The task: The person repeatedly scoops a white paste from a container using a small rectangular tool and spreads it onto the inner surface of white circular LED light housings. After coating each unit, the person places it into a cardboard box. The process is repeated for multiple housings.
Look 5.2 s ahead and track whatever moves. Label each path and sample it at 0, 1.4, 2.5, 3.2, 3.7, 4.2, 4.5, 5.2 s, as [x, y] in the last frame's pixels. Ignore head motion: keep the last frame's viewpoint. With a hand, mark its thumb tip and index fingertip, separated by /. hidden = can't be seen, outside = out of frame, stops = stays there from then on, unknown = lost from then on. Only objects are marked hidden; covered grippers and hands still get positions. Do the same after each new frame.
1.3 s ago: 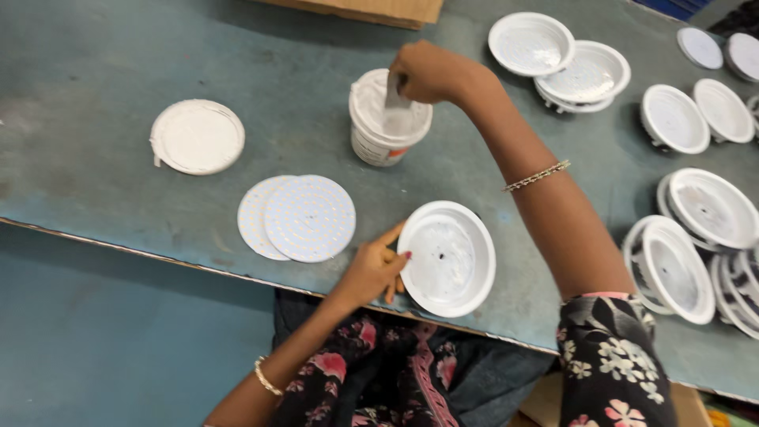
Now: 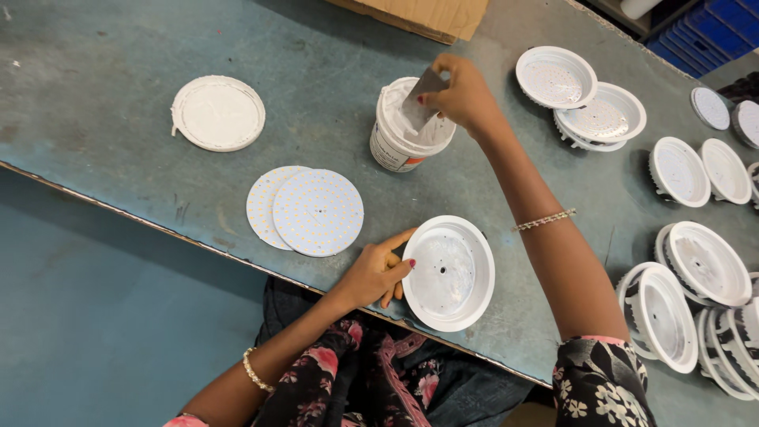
small grey rectangular scraper: [423, 97] [415, 109] [416, 92] [511, 184] [456, 255] [457, 290] [491, 276] [475, 300]
white round light housing: [447, 273] [446, 268] [448, 270] [457, 264] [448, 269] [444, 270] [456, 279] [488, 280]
left hand: [414, 266]/[421, 231] [409, 256]/[415, 226] [411, 257]/[417, 227] [420, 244]/[418, 240] [416, 242]/[398, 258] [417, 233]/[414, 238] [436, 240]/[422, 251] [481, 247]/[477, 249]
right hand: [419, 102]/[429, 79] [421, 116]/[407, 100] [413, 87]/[435, 75] [524, 186]/[522, 176] [455, 283]/[454, 257] [459, 310]/[458, 287] [494, 277]/[495, 272] [473, 300]/[472, 277]

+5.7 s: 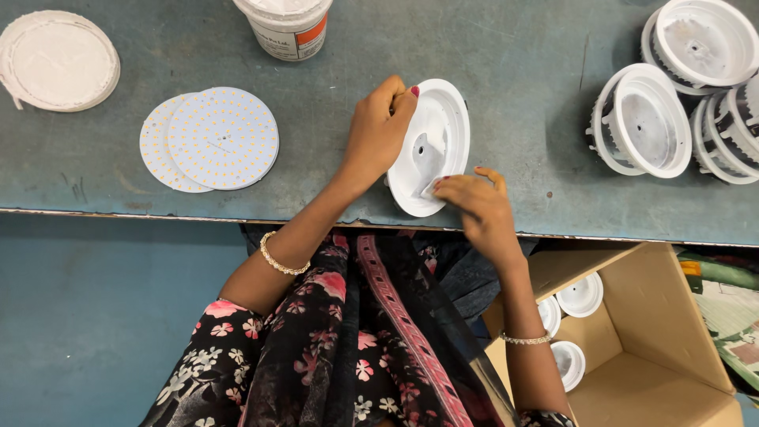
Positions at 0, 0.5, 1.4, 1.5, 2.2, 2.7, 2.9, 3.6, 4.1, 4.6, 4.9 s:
small grey rectangular scraper: [434, 190] [446, 195] [412, 197] [434, 181] [462, 159] [454, 167] [460, 169] [473, 165] [481, 162] [477, 154] [476, 138]
white round light housing: [428, 147] [432, 153] [398, 151] [398, 144] [419, 180] [419, 180] [419, 180] [419, 180] [419, 180] [419, 180] [416, 149]
left hand: [413, 91]/[397, 113] [417, 108]/[418, 116] [347, 112]/[343, 135] [342, 113]/[342, 128] [450, 234]/[450, 214] [457, 221]/[457, 204] [451, 224]/[451, 210] [441, 242]/[445, 224] [424, 233]/[422, 228] [380, 243]/[389, 248] [375, 120]/[371, 137]
right hand: [461, 202]/[438, 191] [442, 195]/[438, 173] [424, 206]/[404, 188] [432, 188]/[417, 171] [460, 162]/[461, 144] [456, 171]/[454, 152] [460, 173]/[458, 155] unknown

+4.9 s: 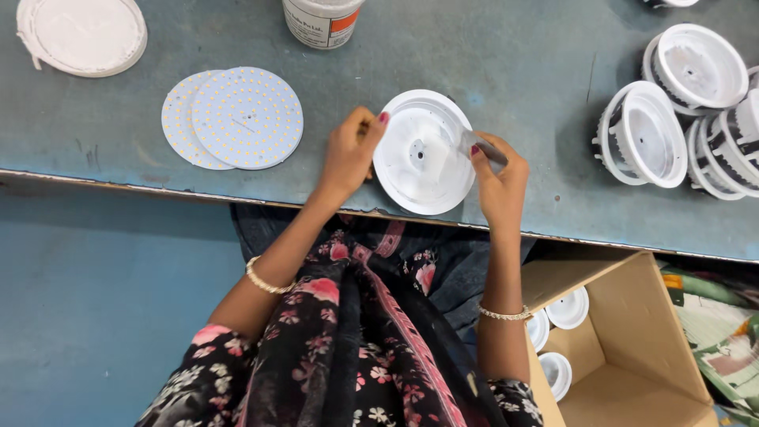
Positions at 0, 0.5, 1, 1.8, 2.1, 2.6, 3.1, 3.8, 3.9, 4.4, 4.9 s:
small grey rectangular scraper: [480, 147] [444, 141] [436, 108] [431, 130] [445, 190] [441, 180] [429, 176] [438, 193] [453, 188] [408, 132] [464, 145]
white round light housing: [423, 152] [425, 137] [419, 136] [422, 138] [423, 135] [423, 134] [421, 131] [411, 129] [409, 132] [407, 132] [415, 129]
left hand: [383, 119]/[376, 136] [393, 106]/[385, 128] [386, 102]/[383, 126] [387, 106]/[383, 130] [386, 105]/[381, 130] [386, 104]/[381, 130] [385, 105]/[381, 128] [378, 108]/[374, 129] stops
right hand: [475, 151]/[475, 137] [455, 156]/[444, 130] [436, 115]/[431, 105] [439, 141]/[422, 125] [446, 185]/[426, 168] [448, 182]/[431, 162] [428, 183]/[427, 170] [449, 190]/[418, 179] [466, 184]/[434, 175] [418, 146]/[399, 121] [462, 154]/[448, 136]

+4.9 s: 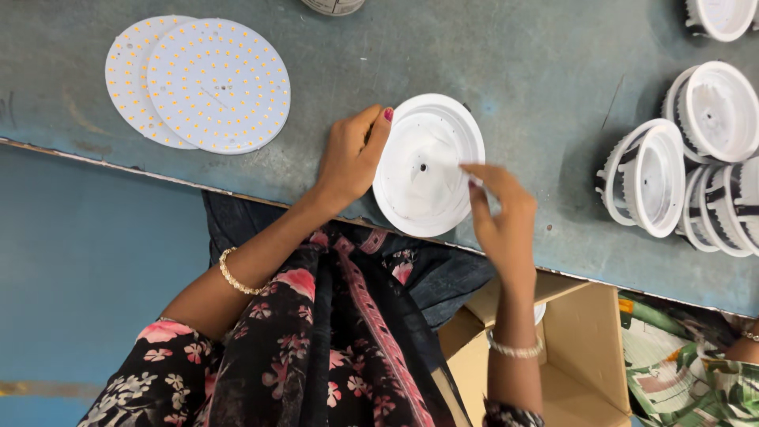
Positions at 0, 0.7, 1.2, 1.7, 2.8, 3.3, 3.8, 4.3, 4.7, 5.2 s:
small grey rectangular scraper: [477, 183] [464, 140] [462, 112] outside outside outside [428, 137] [488, 207] [471, 201] [494, 182]
white round light housing: [428, 165] [428, 166] [415, 164] [404, 181] stops
round LED board: [218, 85] [218, 85] [218, 85] [209, 102] [242, 39] [265, 47] [420, 143] [429, 163] [427, 172] [433, 177]
left hand: [389, 111]/[375, 138] [392, 111]/[380, 136] [391, 114]/[382, 132] [286, 140]/[199, 23] outside [153, 15]/outside [366, 110]/[441, 104] [394, 143]/[443, 129] [403, 160]/[437, 133] [419, 168]/[447, 132]
right hand: [471, 191]/[461, 169] [460, 148]/[460, 132] [459, 118]/[449, 83] outside outside outside [433, 179]/[448, 129] [478, 209]/[481, 182] [467, 208]/[473, 182] [488, 179]/[494, 156]

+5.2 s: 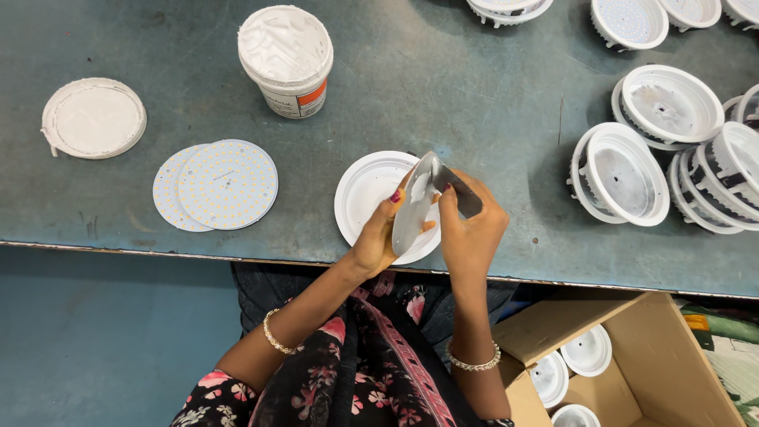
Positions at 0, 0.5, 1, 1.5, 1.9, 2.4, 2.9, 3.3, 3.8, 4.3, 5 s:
small grey rectangular scraper: [455, 190] [434, 207] [432, 195] [401, 225] [427, 179] [434, 205] [432, 209] [454, 210] [444, 219] [466, 196] [431, 176]
round LED board: [414, 203] [414, 202] [416, 202] [405, 201] [410, 206] [401, 187] [402, 183] [410, 182] [417, 176] [411, 185] [418, 189]
left hand: [394, 195]/[419, 169] [400, 186]/[429, 174] [392, 174]/[433, 182] [378, 160]/[420, 168] [377, 162]/[428, 174] [370, 150]/[418, 159] [374, 155]/[416, 160] [377, 158]/[422, 158] [405, 170]/[413, 134] [388, 177]/[414, 149] [391, 171]/[425, 158]
right hand: [449, 188]/[448, 171] [428, 210]/[431, 190] [433, 204]/[432, 185] [420, 235]/[412, 216] [449, 191]/[433, 176] [456, 218]/[442, 201] [434, 214]/[425, 193] [447, 210]/[441, 191] [432, 216]/[434, 207] [456, 197]/[459, 187] [436, 184]/[431, 163]

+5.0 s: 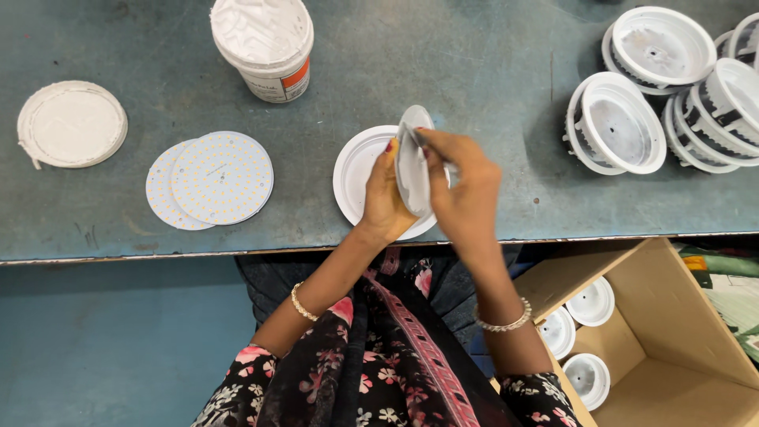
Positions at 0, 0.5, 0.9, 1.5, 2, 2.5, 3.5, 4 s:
small grey rectangular scraper: [427, 145] [457, 153] [420, 179] [422, 220] [420, 183] [418, 185] [515, 157] [516, 162]
white round light housing: [387, 183] [387, 183] [387, 183] [387, 183] [387, 183] [387, 183] [387, 183] [410, 179]
round LED board: [414, 161] [415, 163] [410, 161] [412, 163] [407, 166] [394, 154] [389, 176] [390, 188]
left hand: [384, 145]/[419, 128] [376, 141]/[428, 133] [375, 138]/[426, 133] [377, 132]/[428, 137] [368, 130]/[419, 130] [344, 125]/[403, 118] [414, 219]/[417, 161] [355, 190]/[349, 173]
right hand: [433, 153]/[426, 131] [456, 159]/[446, 138] [432, 183]/[423, 156] [428, 214]/[409, 191] [439, 202]/[423, 179] [431, 212]/[417, 184] [514, 161]/[516, 146] [516, 164]/[516, 152]

